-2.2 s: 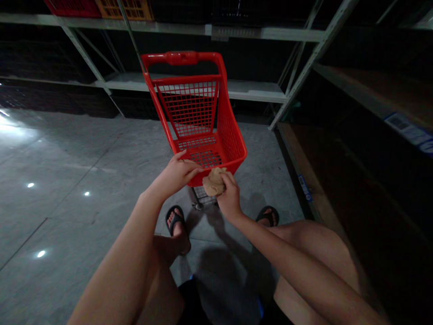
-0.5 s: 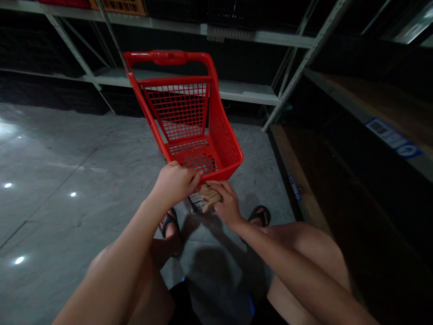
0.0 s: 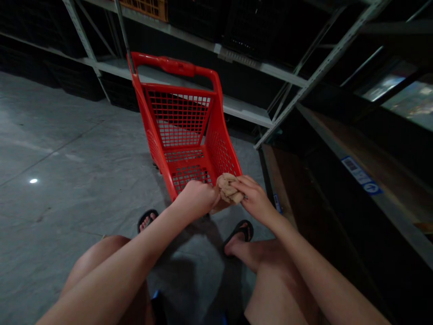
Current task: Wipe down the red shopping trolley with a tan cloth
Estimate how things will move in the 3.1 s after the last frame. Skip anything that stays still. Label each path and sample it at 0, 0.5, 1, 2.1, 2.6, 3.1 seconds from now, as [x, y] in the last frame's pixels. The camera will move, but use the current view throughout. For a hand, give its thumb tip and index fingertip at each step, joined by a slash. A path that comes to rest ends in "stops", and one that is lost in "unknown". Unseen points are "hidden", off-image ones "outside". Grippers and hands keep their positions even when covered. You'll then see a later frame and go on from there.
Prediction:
red shopping trolley: [184, 140] [186, 154] [198, 172] [202, 192] [202, 204] [204, 196]
tan cloth: [229, 189] [242, 190] [246, 210] [235, 153] [248, 151] [237, 162]
left hand: [218, 196]/[212, 198] [232, 222]/[224, 224] [222, 191]/[216, 190] [245, 166]/[243, 155] [244, 161]/[245, 149] [237, 163]/[240, 158]
right hand: [236, 190]/[225, 187] [241, 177]/[236, 179] [249, 204]/[248, 207] [243, 156]/[235, 148] [256, 166]/[263, 147] [256, 161]/[261, 143]

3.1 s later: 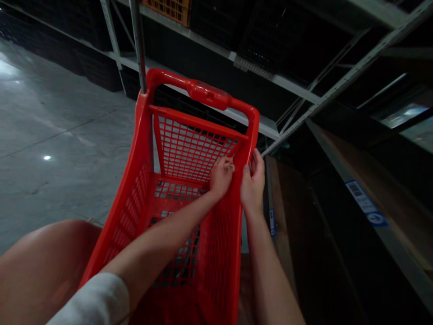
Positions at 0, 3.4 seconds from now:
red shopping trolley: [186, 194] [206, 186]
right hand: [246, 166]/[254, 149] [247, 206]/[242, 191]

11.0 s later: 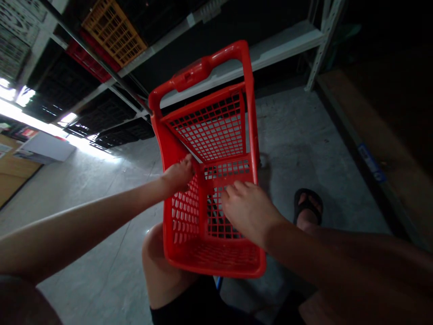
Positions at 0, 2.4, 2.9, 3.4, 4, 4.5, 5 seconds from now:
red shopping trolley: [211, 172] hidden [208, 173] [210, 174] [216, 181] [214, 198] [208, 207]
tan cloth: [185, 176] [205, 195] hidden hidden [213, 171] [225, 187] [252, 195]
left hand: [189, 184]/[192, 171] [202, 209]/[205, 201] unknown

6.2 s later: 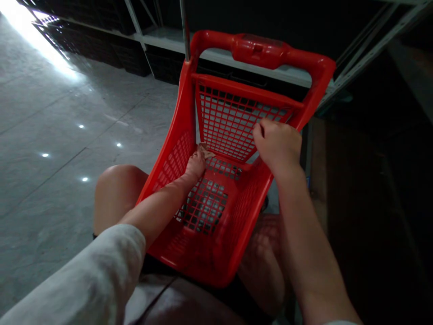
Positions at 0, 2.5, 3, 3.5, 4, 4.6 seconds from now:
red shopping trolley: [223, 162] [224, 151] [232, 151] [231, 164] [232, 158] [240, 158]
tan cloth: [205, 153] [192, 184] [204, 180] [220, 174] [240, 167] [279, 96]
left hand: [202, 159]/[203, 152] [197, 186]/[197, 183] unknown
right hand: [257, 123]/[257, 132] [226, 165]/[229, 166] [231, 165]/[235, 168] [255, 142]/[254, 147] [297, 123]/[286, 127] [319, 121]/[332, 99]

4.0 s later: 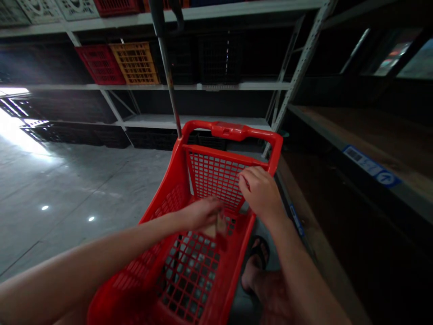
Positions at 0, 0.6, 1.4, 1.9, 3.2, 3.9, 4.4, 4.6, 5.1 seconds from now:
red shopping trolley: [200, 221] [208, 218] [205, 215] [207, 210] [206, 212] [210, 204] [209, 205] [206, 201] [202, 198]
tan cloth: [214, 225] [226, 156] [204, 156] [220, 159] [232, 162] [243, 164] [228, 198] [234, 178] [227, 198]
left hand: [211, 220]/[217, 222] [226, 152]/[226, 151] [210, 148]/[208, 149] [228, 135]/[228, 137] [229, 158]/[239, 150] [244, 176]/[245, 169] [229, 200]/[232, 201] [233, 175]/[233, 171] [221, 195]/[223, 195]
right hand: [242, 177]/[238, 180] [258, 171]/[258, 155] [251, 168]/[242, 167] [251, 170]/[243, 169] [252, 170]/[244, 169] [261, 177]/[256, 169] [260, 177]/[251, 171] [247, 175]/[237, 180] [246, 175]/[235, 179]

